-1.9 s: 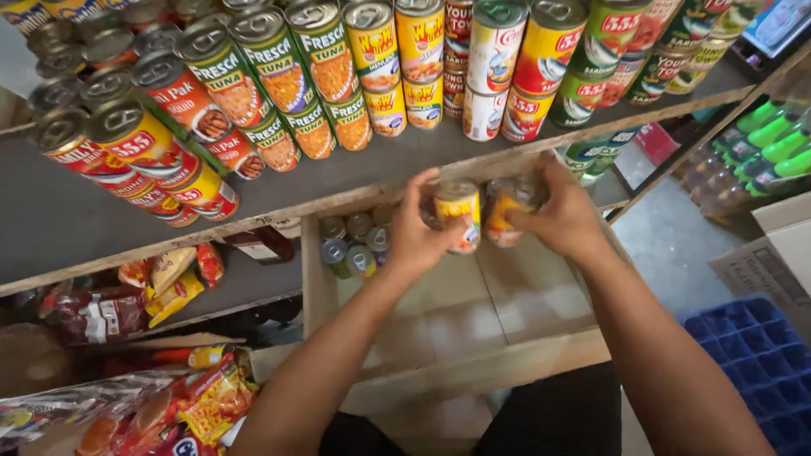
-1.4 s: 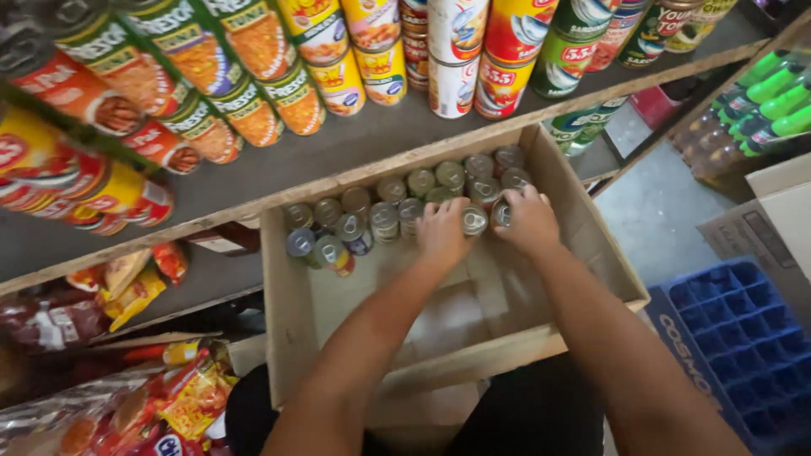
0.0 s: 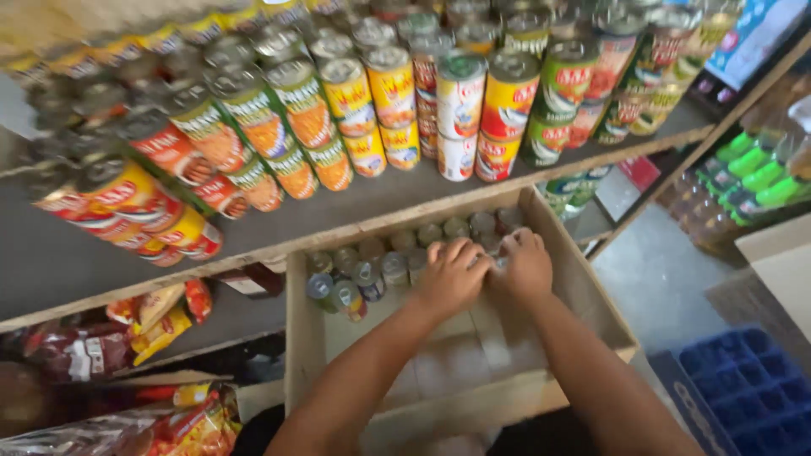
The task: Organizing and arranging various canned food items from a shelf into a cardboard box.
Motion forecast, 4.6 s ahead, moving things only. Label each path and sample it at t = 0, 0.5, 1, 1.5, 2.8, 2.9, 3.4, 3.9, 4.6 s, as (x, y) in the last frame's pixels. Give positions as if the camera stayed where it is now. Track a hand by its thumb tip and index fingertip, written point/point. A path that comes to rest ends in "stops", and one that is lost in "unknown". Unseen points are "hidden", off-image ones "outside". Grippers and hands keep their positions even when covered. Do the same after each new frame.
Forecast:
white can with teal lid: (460, 96) (460, 96) (464, 117) (493, 134) hidden hidden hidden (554, 271) (554, 271)
white can with teal lid: (456, 157) (455, 153) (450, 159) (445, 154) (491, 284) (492, 286) (496, 284) (528, 305) (528, 305)
red and yellow 555 sardines can: (509, 98) (509, 98) (509, 98) (509, 98) (509, 98) (509, 98) (509, 98) (509, 98) (530, 115)
left hand: (481, 276)/(488, 264) (466, 167)/(427, 123) (477, 165)/(445, 133) (469, 170)/(442, 141) (487, 302)/(485, 268) (487, 304)/(485, 272) (492, 303)/(491, 264) (513, 166)/(479, 134) (509, 166)/(479, 126)
right hand: (494, 263)/(503, 253) (480, 165)/(507, 115) (460, 140)/(486, 105) (485, 147)/(528, 128) (526, 268)/(523, 238) (526, 272)/(524, 251) (526, 269)/(526, 262) (523, 174)/(555, 138) (501, 142)/(550, 111)

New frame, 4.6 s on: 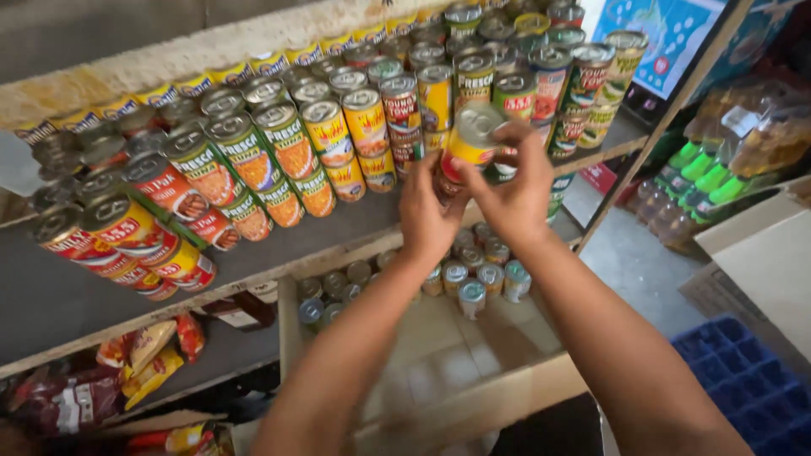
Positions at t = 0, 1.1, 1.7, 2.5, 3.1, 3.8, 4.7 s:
red and yellow 555 sardines can: (470, 143) hidden hidden (528, 298) stops
red and yellow 555 sardines can: (449, 185) hidden (504, 288) (499, 304) stops
green 555 sardines can: (513, 99) (513, 99) (513, 99) (521, 110) (518, 144) (505, 292) hidden
green 555 sardines can: (506, 161) (506, 161) (506, 161) (494, 168) (483, 169) (479, 319) (510, 333)
left hand: (470, 185)/(439, 152) (498, 324)/(500, 288) (496, 297)/(507, 268) (511, 182)/(483, 129) (506, 171)/(481, 142) (496, 331)/(474, 294) (515, 353)/(506, 311)
right hand: (458, 165)/(495, 136) (523, 299)/(521, 291) (522, 296)/(516, 278) (494, 143)/(553, 90) (495, 173)/(538, 127) (506, 314)/(501, 277) (540, 320)/(540, 314)

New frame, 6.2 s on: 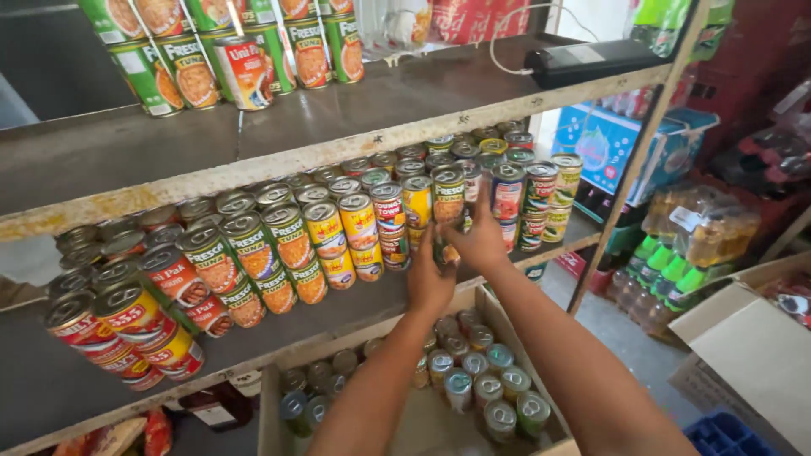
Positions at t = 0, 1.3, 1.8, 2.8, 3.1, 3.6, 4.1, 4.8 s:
green Fresca tuna can: (449, 196) (472, 306) (450, 391) (446, 410) (442, 406) (439, 407) (452, 416) hidden
green Fresca tuna can: (445, 248) (433, 341) (422, 398) (426, 385) (424, 385) stops
left hand: (454, 260)/(425, 223) (444, 347)/(418, 315) (429, 415)/(417, 379) (429, 405)/(419, 367) (418, 402)/(418, 369) (441, 426)/(437, 412) (448, 424)/(453, 417) (469, 439)/(470, 433)
right hand: (438, 232)/(483, 179) (464, 328)/(466, 295) (449, 420)/(454, 367) (457, 418)/(448, 408) (456, 423)/(450, 411) (464, 394)/(464, 381) (481, 399)/(478, 399) (481, 393)/(477, 392)

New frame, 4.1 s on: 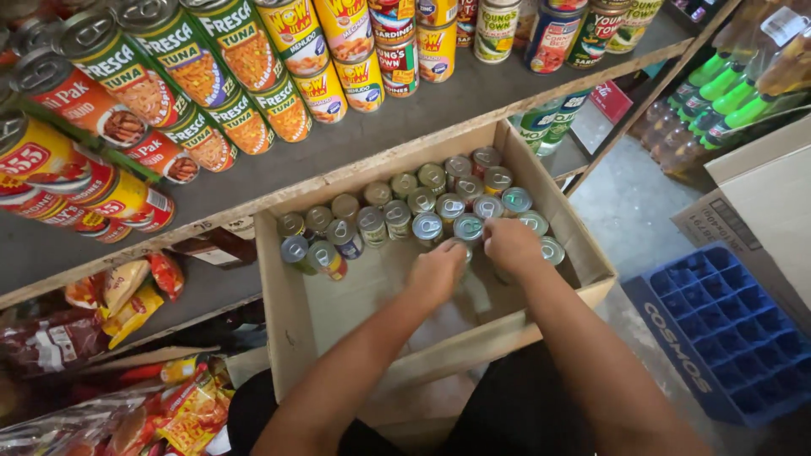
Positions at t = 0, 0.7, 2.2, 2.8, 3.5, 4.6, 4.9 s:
green Fresca tuna can: (460, 253) hidden hidden hidden hidden (483, 253) (483, 253)
yellow Wow Ulam menudo can: (295, 37) (295, 37) outside (309, 28) (388, 247) (380, 242) (372, 245)
yellow Wow Ulam can: (346, 28) (346, 28) outside (364, 32) (419, 237) (403, 247) (402, 244)
left hand: (455, 261)/(460, 254) (476, 274)/(478, 269) (322, 19)/outside (335, 71)/(326, 52) (392, 255)/(390, 241) (383, 252)/(383, 239) (378, 255)/(376, 241)
right hand: (490, 238)/(487, 238) (491, 232)/(487, 231) (360, 32)/outside (369, 80)/(403, 48) (426, 251)/(434, 227) (414, 259)/(410, 248) (403, 256)/(410, 241)

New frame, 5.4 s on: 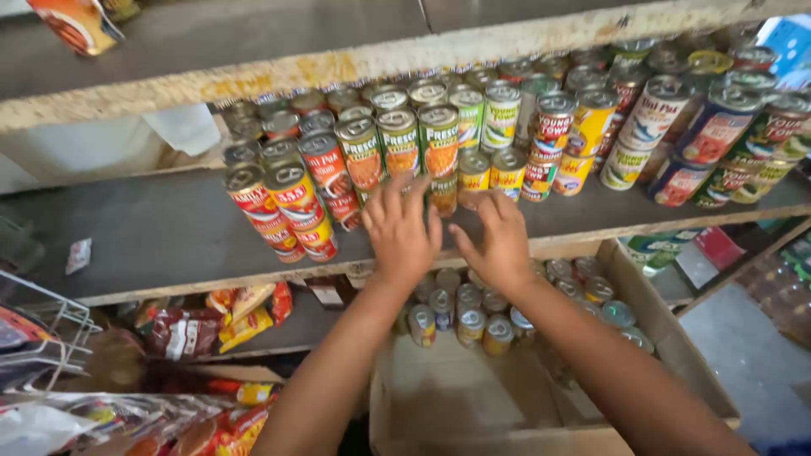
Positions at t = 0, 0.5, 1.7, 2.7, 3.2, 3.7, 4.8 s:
green and purple Fresca tuna can: (400, 143) (398, 139) (456, 309) (525, 349) (517, 341) stops
green and orange Fresca tuna can: (440, 141) (440, 139) (495, 311) (546, 340) (541, 340) hidden hidden
left hand: (435, 210)/(430, 183) (415, 170)/(397, 136) (467, 327)/(445, 314) (526, 369)/(527, 329) (515, 362)/(516, 325) (465, 316)/(463, 291) (325, 229)/(285, 219)
right hand: (455, 230)/(465, 201) (428, 163)/(443, 119) (488, 325)/(511, 298) (548, 354)/(541, 312) (539, 356)/(537, 316) (519, 338)/(511, 298) (301, 220)/(313, 185)

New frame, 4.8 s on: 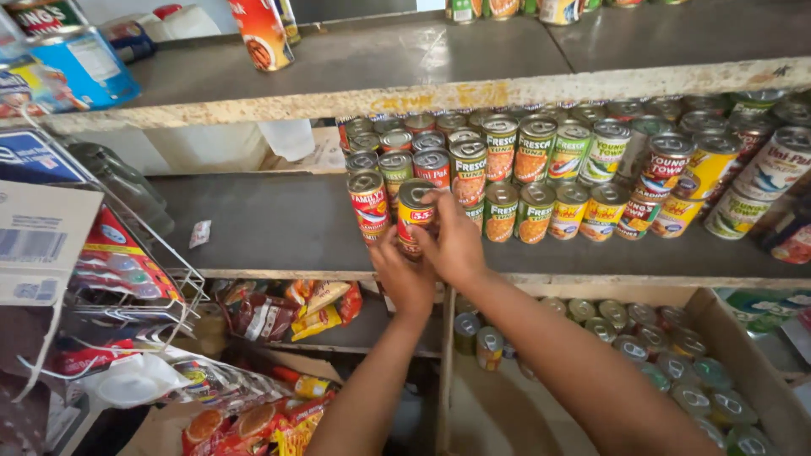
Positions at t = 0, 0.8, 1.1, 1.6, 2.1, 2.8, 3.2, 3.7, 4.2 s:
red and yellow 555 sardines can: (417, 213) (550, 297) (548, 356) hidden hidden (470, 349) (470, 349) (470, 349) hidden
red and yellow 555 sardines can: (409, 247) (518, 340) hidden hidden hidden (470, 381) (470, 381) (470, 381) hidden
red Family's sardines can: (369, 203) (369, 203) (369, 203) (369, 203) (369, 203) (369, 203) (369, 203) (418, 223) (540, 300)
red Family's sardines can: (376, 237) (376, 237) (376, 237) (376, 237) (376, 237) (376, 237) (377, 238) (402, 257) (516, 346)
left hand: (425, 241)/(393, 227) (532, 344)/(514, 290) (496, 374)/(495, 354) (493, 348)/(488, 342) (489, 346)/(485, 340) (427, 271)/(414, 258) (399, 231)/(351, 211) (423, 256)/(387, 222) (535, 354)/(513, 310)
right hand: (411, 229)/(427, 199) (555, 319)/(564, 252) (546, 377)/(542, 329) (501, 386)/(507, 348) (479, 387)/(487, 344) (464, 309)/(472, 294) (412, 253)/(421, 221) (410, 256)/(439, 190) (523, 324)/(541, 281)

